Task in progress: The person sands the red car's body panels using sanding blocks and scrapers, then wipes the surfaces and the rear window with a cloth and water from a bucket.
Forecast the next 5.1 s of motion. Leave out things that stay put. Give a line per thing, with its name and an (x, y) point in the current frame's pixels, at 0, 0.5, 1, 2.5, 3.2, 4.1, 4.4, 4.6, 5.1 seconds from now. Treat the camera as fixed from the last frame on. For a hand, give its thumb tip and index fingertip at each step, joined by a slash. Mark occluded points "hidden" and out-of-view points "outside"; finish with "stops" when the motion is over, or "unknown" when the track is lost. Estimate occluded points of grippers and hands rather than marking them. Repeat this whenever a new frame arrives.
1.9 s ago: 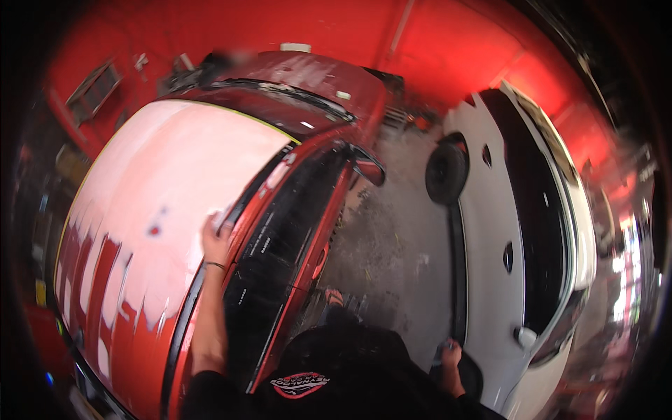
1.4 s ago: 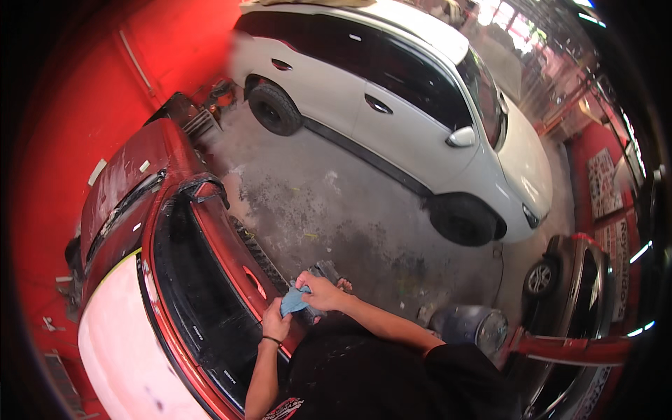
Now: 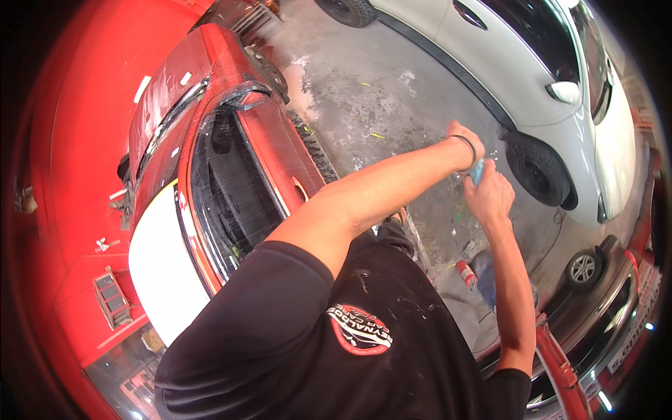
light blue cloth: (478, 172) (511, 191) (501, 162) (484, 147) (401, 162) (324, 223) (324, 222) (323, 224) (312, 212)
left hand: (462, 166)/(468, 156) (508, 168)/(519, 162) (487, 151)/(485, 146) (471, 153)/(475, 137) (394, 153)/(395, 135) (301, 219)/(326, 222) (303, 220)/(327, 218) (302, 220)/(322, 219) (310, 239)/(311, 225)
right hand: (468, 176)/(484, 176) (488, 186)/(491, 199) (482, 162)/(501, 143) (469, 152)/(488, 138) (404, 161)/(402, 158) (325, 229)/(312, 213) (314, 218)/(308, 207) (316, 234)/(314, 216) (306, 172)/(313, 176)

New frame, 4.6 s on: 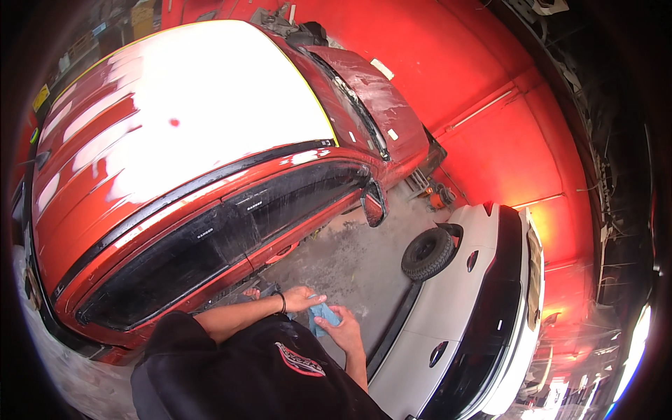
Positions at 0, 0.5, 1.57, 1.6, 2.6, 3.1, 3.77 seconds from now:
light blue cloth: (322, 316) (340, 312) (268, 167) (256, 168) (65, 280) (89, 192) (191, 112)
left hand: (324, 299)/(313, 306) (329, 319)/(329, 312) (232, 239)/(223, 225) (223, 253)/(214, 241) (244, 414)/(249, 411) (76, 281)/(73, 273) (70, 229)/(61, 227)
right hand: (322, 316)/(330, 309) (370, 305)/(362, 306) (279, 121)/(285, 110) (267, 127)/(274, 114) (55, 305)/(47, 280) (80, 194)/(81, 172) (172, 101)/(194, 89)

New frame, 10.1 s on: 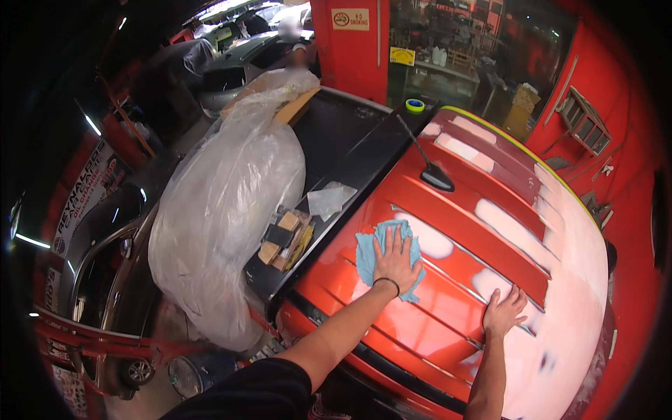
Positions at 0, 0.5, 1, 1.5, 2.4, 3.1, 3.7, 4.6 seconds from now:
light blue cloth: (388, 257) (400, 248) (399, 250) (397, 252) (396, 245) (394, 246) (402, 250) (399, 249)
left hand: (419, 263)/(406, 238) (435, 246)/(424, 223) unknown
right hand: (498, 296)/(517, 289) (508, 285)/(522, 282) (545, 197)/(550, 178) (523, 167)/(522, 149) (583, 231)/(589, 212) (543, 307)/(556, 302) unknown

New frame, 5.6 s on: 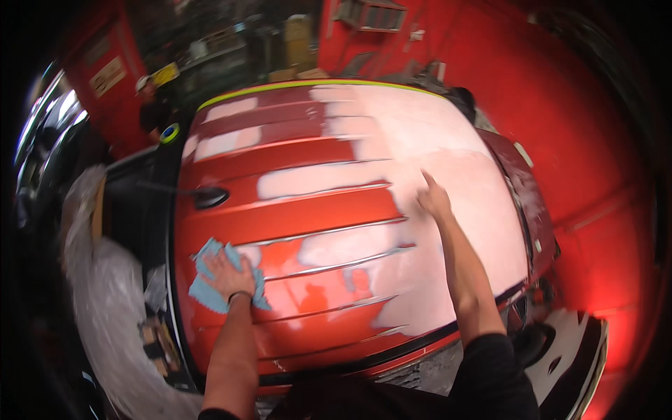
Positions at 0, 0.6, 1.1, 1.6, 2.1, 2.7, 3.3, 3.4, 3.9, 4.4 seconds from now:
right hand: (416, 195)/(420, 178) (414, 115)/(409, 98) (448, 116)/(442, 101) (415, 166)/(415, 150) (407, 234)/(415, 215) (413, 280)/(425, 262) (413, 280)/(426, 262) unknown

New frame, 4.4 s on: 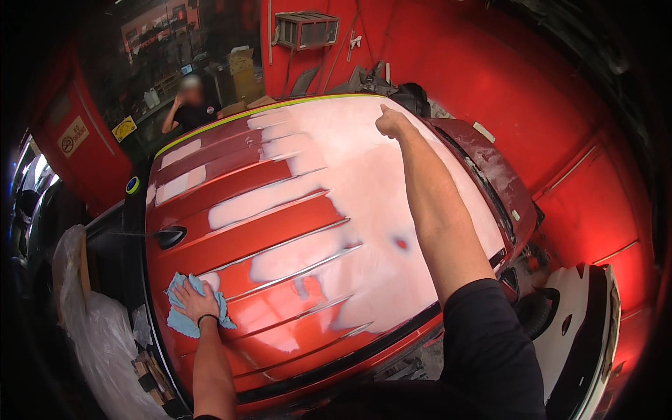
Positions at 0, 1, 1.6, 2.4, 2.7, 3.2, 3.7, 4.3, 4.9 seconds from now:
light blue cloth: (195, 304) (195, 304) (195, 306) (193, 306) (193, 305) (194, 305) (192, 305) (181, 301) (354, 300)
left hand: (204, 285)/(183, 280) (205, 285)/(183, 281) (207, 284)/(187, 281) (207, 285)/(186, 281) (206, 285)/(185, 281) (205, 285)/(184, 281) (204, 285)/(183, 281) (188, 283)/(175, 272) (380, 301)/(369, 282)
right hand: (387, 127)/(384, 105) (365, 122)/(360, 102) (393, 243)/(405, 226) (391, 243)/(404, 227) (391, 244)/(404, 227) (390, 244)/(403, 227) (388, 244)/(402, 227) (378, 238)/(392, 220) (399, 227)/(401, 214)

